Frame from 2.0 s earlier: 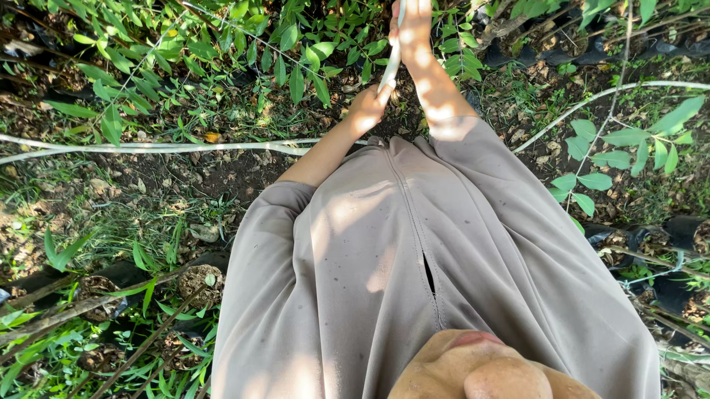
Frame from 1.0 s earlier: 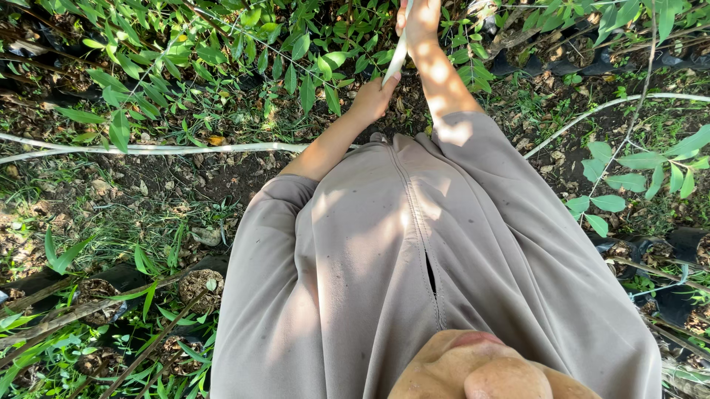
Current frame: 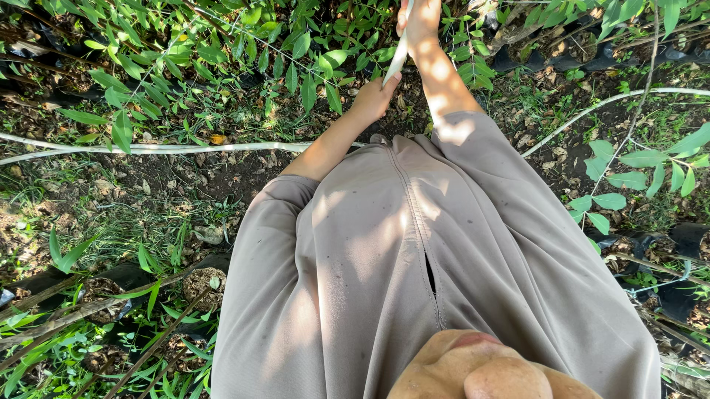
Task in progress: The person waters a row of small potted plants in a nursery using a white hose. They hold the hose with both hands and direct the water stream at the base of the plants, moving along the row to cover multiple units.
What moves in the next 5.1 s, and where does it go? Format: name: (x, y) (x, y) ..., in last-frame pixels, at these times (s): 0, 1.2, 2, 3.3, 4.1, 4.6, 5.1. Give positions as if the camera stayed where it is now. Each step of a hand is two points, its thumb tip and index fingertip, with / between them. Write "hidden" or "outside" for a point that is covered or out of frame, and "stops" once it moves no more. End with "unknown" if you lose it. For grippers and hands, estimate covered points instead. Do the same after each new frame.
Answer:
white garden hose: (398, 61) (399, 64) (403, 56) (403, 79) (392, 83) stops
left hand: (398, 74)/(388, 96) (400, 76)/(393, 96) (403, 74)/(394, 91) (403, 95)/(394, 118) (393, 97)/(386, 117) stops
right hand: outside outside/(407, 6) outside (419, 11)/(412, 11) (404, 8)/(397, 16) (405, 5)/(398, 10) (409, 13)/(401, 17)

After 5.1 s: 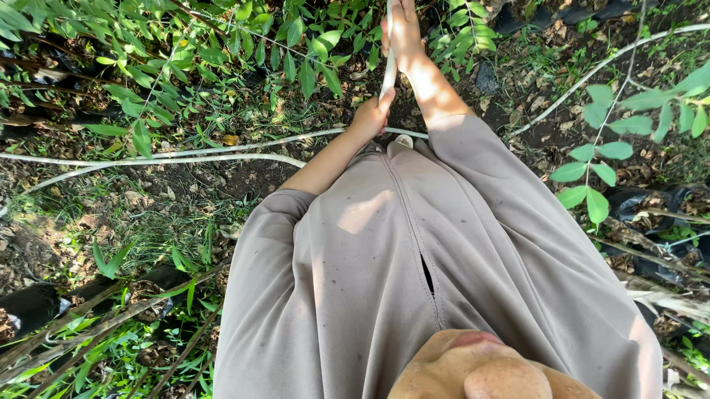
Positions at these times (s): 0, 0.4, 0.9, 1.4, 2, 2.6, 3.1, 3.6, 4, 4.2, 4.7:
white garden hose: (389, 74) (397, 78) (397, 80) (397, 81) (396, 82) (395, 84) (395, 91) (392, 95) (393, 99) (398, 102) (414, 107)
left hand: (391, 91)/(386, 115) (398, 93)/(392, 116) (398, 95)/(392, 119) (398, 96)/(392, 120) (397, 96)/(391, 120) (395, 98)/(391, 122) (398, 105)/(392, 128) (395, 108)/(390, 130) (395, 113)/(389, 133) (400, 115)/(391, 135) (414, 120)/(405, 138)
right hand: (395, 3)/(387, 8) (405, 7)/(397, 12) (406, 13)/(398, 12) (403, 15)/(397, 17) (399, 15)/(392, 19) (397, 20)/(392, 23) (397, 33)/(392, 34) (392, 38)/(387, 40) (395, 49)/(391, 50) (406, 49)/(402, 50) (431, 46)/(427, 45)

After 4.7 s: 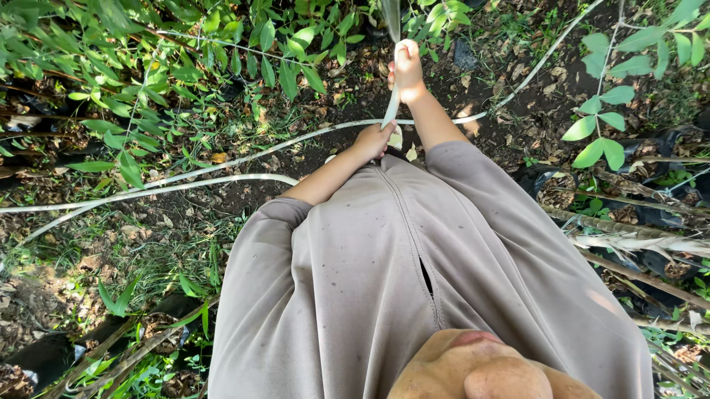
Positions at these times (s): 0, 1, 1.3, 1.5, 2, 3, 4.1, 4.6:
right hand: (401, 45)/(398, 45) (396, 51)/(392, 51) (397, 52)/(394, 51) (398, 53)/(395, 52) (401, 63)/(398, 64) stops

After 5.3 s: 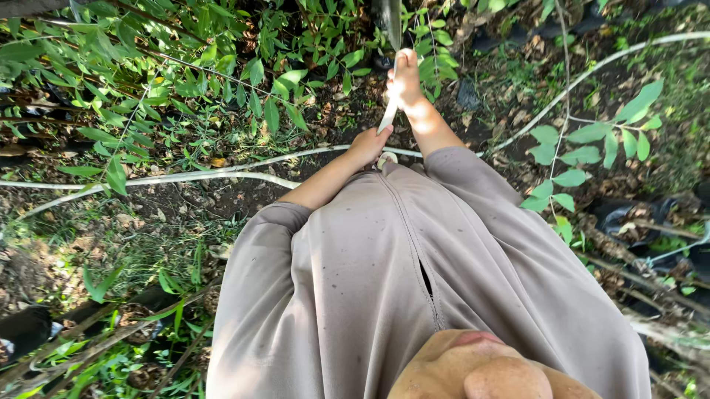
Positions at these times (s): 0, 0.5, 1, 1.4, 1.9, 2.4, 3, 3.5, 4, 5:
white garden hose: (389, 114) (396, 111) (396, 110) (393, 109) (386, 99) (392, 98) (407, 96) (406, 92) (404, 90) (389, 102)
left hand: (391, 127)/(382, 146) (396, 125)/(387, 142) (396, 125)/(387, 142) (394, 124)/(385, 141) (387, 116)/(381, 130) (392, 118)/(387, 130) (407, 115)/(400, 126) (408, 110)/(399, 124) (407, 108)/(396, 118) (391, 119)/(383, 131)
right hand: (402, 52)/(397, 54) (408, 52)/(403, 54) (406, 55)/(402, 57) (405, 54)/(401, 55) (396, 31)/(391, 32) (404, 32)/(401, 29) (423, 28)/(416, 29) (421, 26)/(414, 24) (420, 25)/(415, 19) (405, 37)/(400, 37)

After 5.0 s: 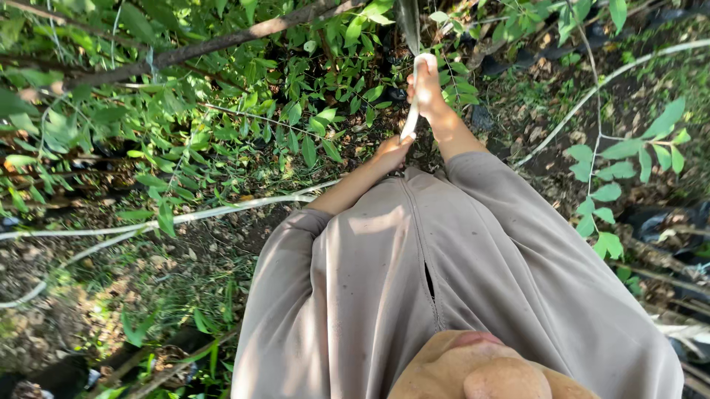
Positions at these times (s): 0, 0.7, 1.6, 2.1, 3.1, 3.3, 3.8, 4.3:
white garden hose: (410, 120) (415, 127) (414, 115) (418, 113) (416, 94) (422, 89) (430, 77) (428, 78)
left hand: (414, 135)/(406, 149) (417, 141)/(410, 156) (416, 131)/(410, 143) (418, 130)/(409, 141) (418, 111)/(410, 126) (425, 105)/(416, 123) (432, 95)/(422, 114) (431, 94)/(421, 113)
right hand: (421, 59)/(416, 60) (425, 66)/(423, 67) (424, 49)/(420, 50) (430, 43)/(424, 43) (429, 27)/(427, 24) (437, 17)/(434, 18) (447, 2)/(443, 5) (444, 2)/outside

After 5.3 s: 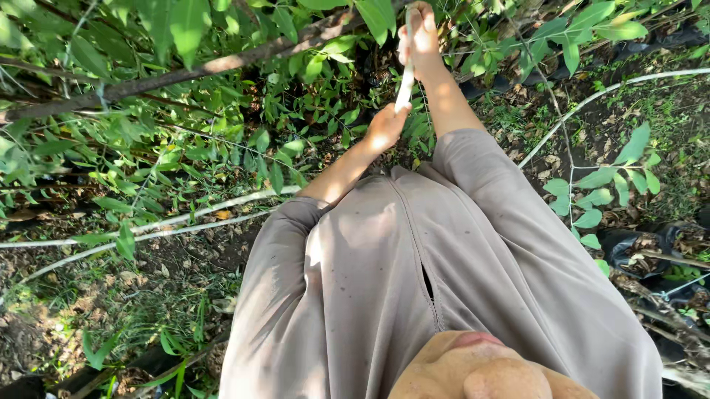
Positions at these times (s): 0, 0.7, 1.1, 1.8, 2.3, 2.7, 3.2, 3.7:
white garden hose: (405, 88) (392, 100) (389, 99) (391, 97) (392, 95) (391, 93) (392, 96) (401, 98)
left hand: (408, 106)/(401, 119) (393, 117)/(389, 124) (391, 114)/(385, 124) (393, 114)/(388, 126) (393, 112)/(386, 125) (392, 110)/(388, 124) (392, 114)/(386, 123) (401, 115)/(396, 123)
right hand: (429, 8)/(413, 11) (413, 25)/(396, 46) (408, 31)/(395, 45) (404, 20)/(398, 22) (406, 24)/(403, 27) (403, 21)/(402, 26) (406, 20)/(402, 22) (413, 32)/(408, 45)

